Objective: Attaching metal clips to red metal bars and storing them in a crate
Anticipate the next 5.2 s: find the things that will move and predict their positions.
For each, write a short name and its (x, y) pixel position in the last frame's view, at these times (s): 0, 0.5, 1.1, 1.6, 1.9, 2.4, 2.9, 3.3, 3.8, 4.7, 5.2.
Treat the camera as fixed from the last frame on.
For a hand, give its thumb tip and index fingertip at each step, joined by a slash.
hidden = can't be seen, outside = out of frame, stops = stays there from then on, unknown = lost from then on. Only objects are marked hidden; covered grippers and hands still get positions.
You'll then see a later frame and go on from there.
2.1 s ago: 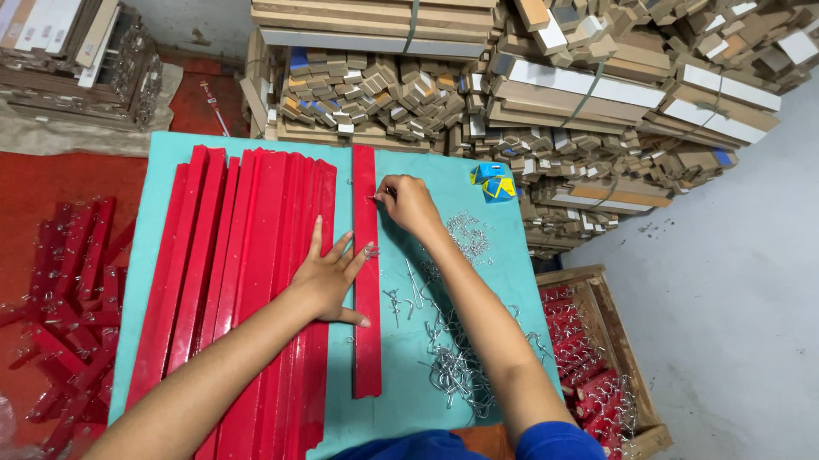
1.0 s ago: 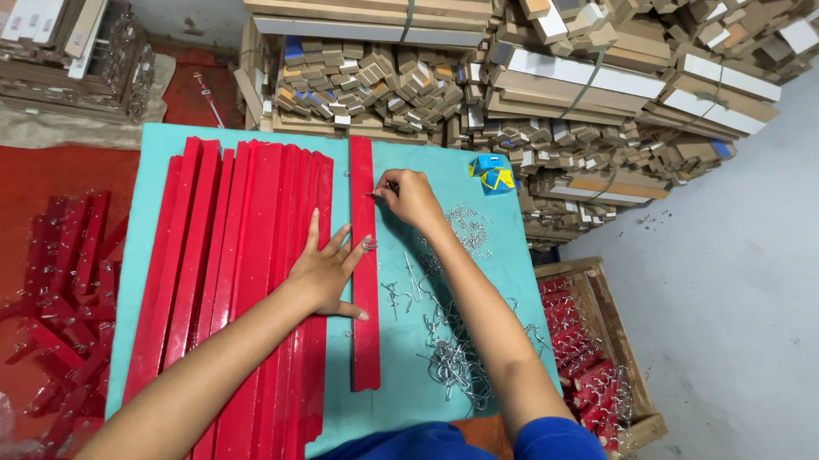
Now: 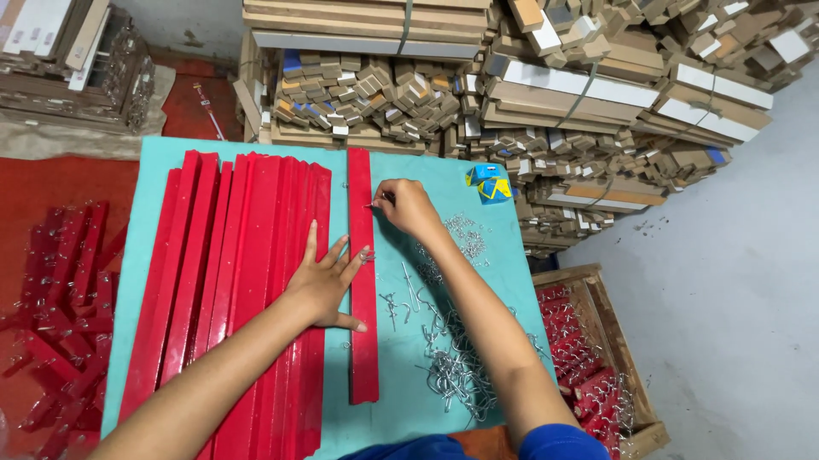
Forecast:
left hand: (367, 331)/(365, 252) (369, 330)/(365, 251) (369, 329)/(367, 248) (369, 333)/(364, 258) (354, 306)/(371, 255) (349, 308)/(363, 255) (368, 333)/(363, 254) (367, 336)/(363, 254) (365, 333)/(364, 254) (378, 325)/(373, 267) (372, 317)/(367, 269)
right hand: (377, 203)/(377, 202) (373, 198)/(368, 191) (362, 201)/(359, 195) (305, 187)/(311, 185) (206, 385)/(216, 388) (317, 390)/(287, 368) (387, 214)/(388, 188) (364, 205)/(363, 198) (360, 209)/(361, 205) (375, 218)/(375, 210) (425, 314)/(424, 289)

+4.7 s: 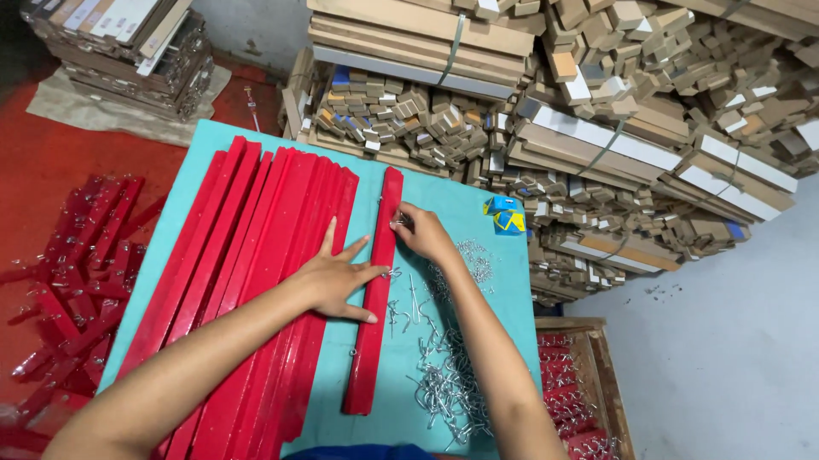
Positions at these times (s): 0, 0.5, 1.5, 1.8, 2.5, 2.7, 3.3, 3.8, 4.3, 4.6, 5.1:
silver metal hook clip: hidden hidden (427, 295) (432, 279) (441, 249) (425, 221) (407, 191) (408, 192) (402, 189) hidden hidden
left hand: (378, 327)/(383, 272) (374, 319)/(377, 274) (365, 325)/(380, 272) (363, 327)/(376, 275) (364, 327)/(376, 274) (365, 329)/(375, 275) (363, 332)/(376, 278) (364, 330)/(377, 276) (368, 328)/(381, 275) stops
right hand: (393, 228)/(394, 221) (426, 326)/(429, 302) (425, 304)/(428, 270) (429, 281)/(431, 267) (447, 248)/(435, 237) (438, 216)/(420, 216) (406, 189)/(402, 184) (409, 190)/(406, 185) (406, 190)/(402, 191) (400, 179)/(400, 181) (397, 182)/(397, 189)

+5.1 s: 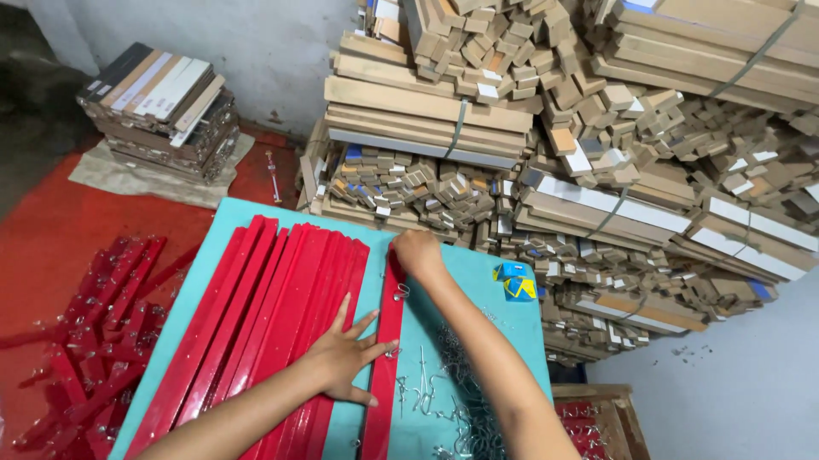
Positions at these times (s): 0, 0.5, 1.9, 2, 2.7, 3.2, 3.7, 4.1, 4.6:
silver metal hook clip: hidden hidden hidden hidden (428, 442) (458, 393) (439, 386) (398, 421) (396, 421)
right hand: (406, 246)/(406, 252) (409, 244)/(409, 251) (424, 419)/(423, 416) (424, 414)/(424, 408) outside/(423, 431) (454, 398)/(444, 380) (423, 384)/(426, 379) (398, 428)/(395, 414) (399, 421)/(396, 411)

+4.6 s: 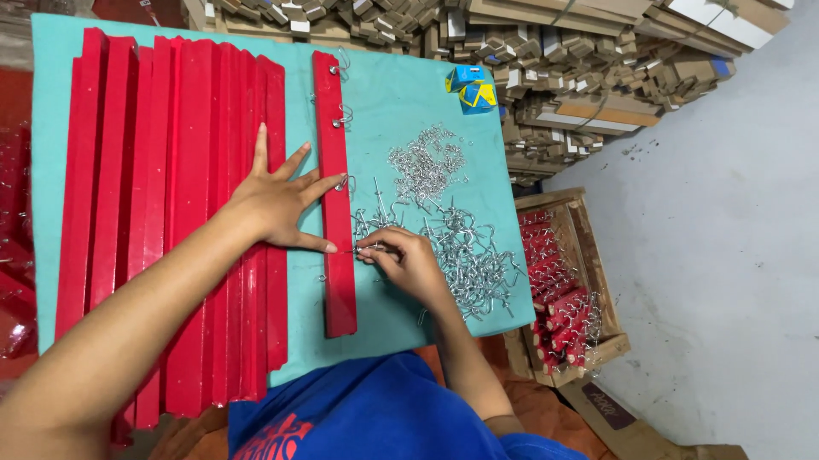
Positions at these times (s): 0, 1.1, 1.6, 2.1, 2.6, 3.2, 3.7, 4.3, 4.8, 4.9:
silver metal hook clip: (361, 252) (359, 251) (346, 252) stops
silver metal hook clip: hidden hidden hidden hidden hidden (437, 258) (437, 222) (431, 221) (404, 239) (405, 236)
right hand: (364, 252)/(359, 243) (362, 254)/(357, 248) (346, 253)/(347, 255) (347, 258)/(350, 254) (424, 285)/(437, 259) (430, 270)/(427, 259) (428, 224)/(432, 223) (443, 217)/(435, 212) (402, 242)/(395, 234) (405, 241)/(397, 232)

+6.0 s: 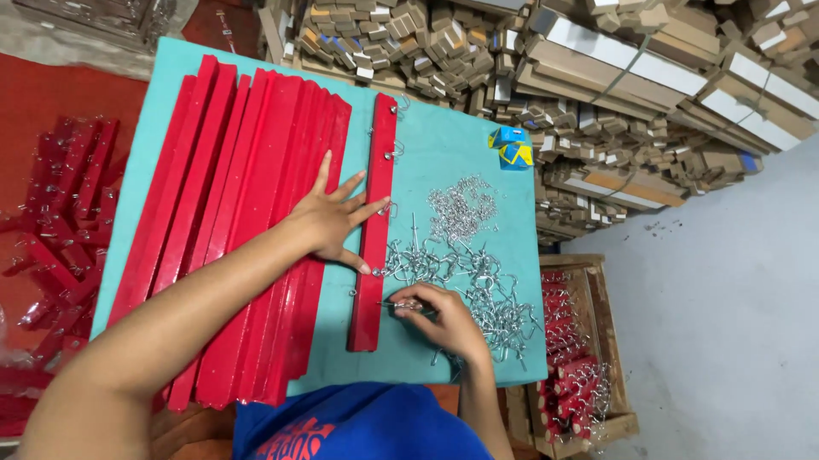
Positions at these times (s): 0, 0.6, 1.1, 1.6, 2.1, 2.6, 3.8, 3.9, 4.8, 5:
silver metal hook clip: (402, 304) (395, 321) (389, 325) (386, 325) (385, 325) hidden (373, 329) stops
left hand: (373, 276)/(385, 202) (372, 270)/(385, 197) (371, 272)/(388, 197) (371, 273)/(390, 198) (371, 274)/(390, 198) (373, 273)/(386, 199) (376, 273)/(387, 202) (377, 274)/(386, 202) (374, 286)/(389, 194) (389, 262)/(388, 192)
right hand: (394, 313)/(391, 300) (388, 325)/(387, 321) (394, 324)/(390, 323) (392, 324)/(389, 325) (390, 325)/(387, 326) (372, 330)/(357, 322) (375, 331)/(382, 306) (370, 330)/(377, 300) (370, 330)/(371, 280) (371, 328)/(375, 281)

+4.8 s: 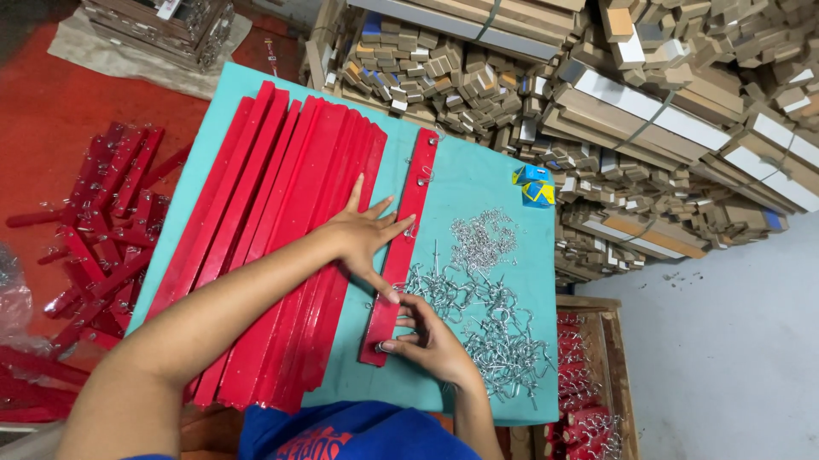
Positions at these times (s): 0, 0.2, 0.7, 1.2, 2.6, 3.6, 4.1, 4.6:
red metal bar: (404, 241) (404, 241) (407, 241) (409, 241) (422, 208) (417, 229) (460, 278) (556, 340)
silver metal hook clip: (426, 176) (426, 176) (422, 172) (422, 170) (435, 131) (439, 142) (483, 197) (574, 271)
silver metal hook clip: (436, 137) (436, 137) (431, 133) (431, 133) (448, 83) (457, 92) (509, 151) (607, 238)
silver metal hook clip: (398, 290) (398, 290) (403, 287) (403, 288) (402, 265) (400, 285) (423, 332) (483, 384)
silver metal hook clip: (384, 346) (386, 346) (387, 342) (388, 342) (399, 326) (385, 360) (406, 415) outside
left hand: (395, 304)/(416, 218) (412, 282)/(415, 216) (405, 290)/(412, 218) (405, 296)/(416, 213) (427, 204)/(399, 150) (440, 212)/(411, 178) (483, 224)/(456, 229) (601, 256)/(578, 275)
right hand: (386, 348)/(391, 299) (387, 346)/(394, 301) (388, 340)/(408, 268) (392, 336)/(402, 277) (397, 330)/(407, 268) (388, 363)/(414, 282) (408, 421)/(449, 336) outside/(527, 399)

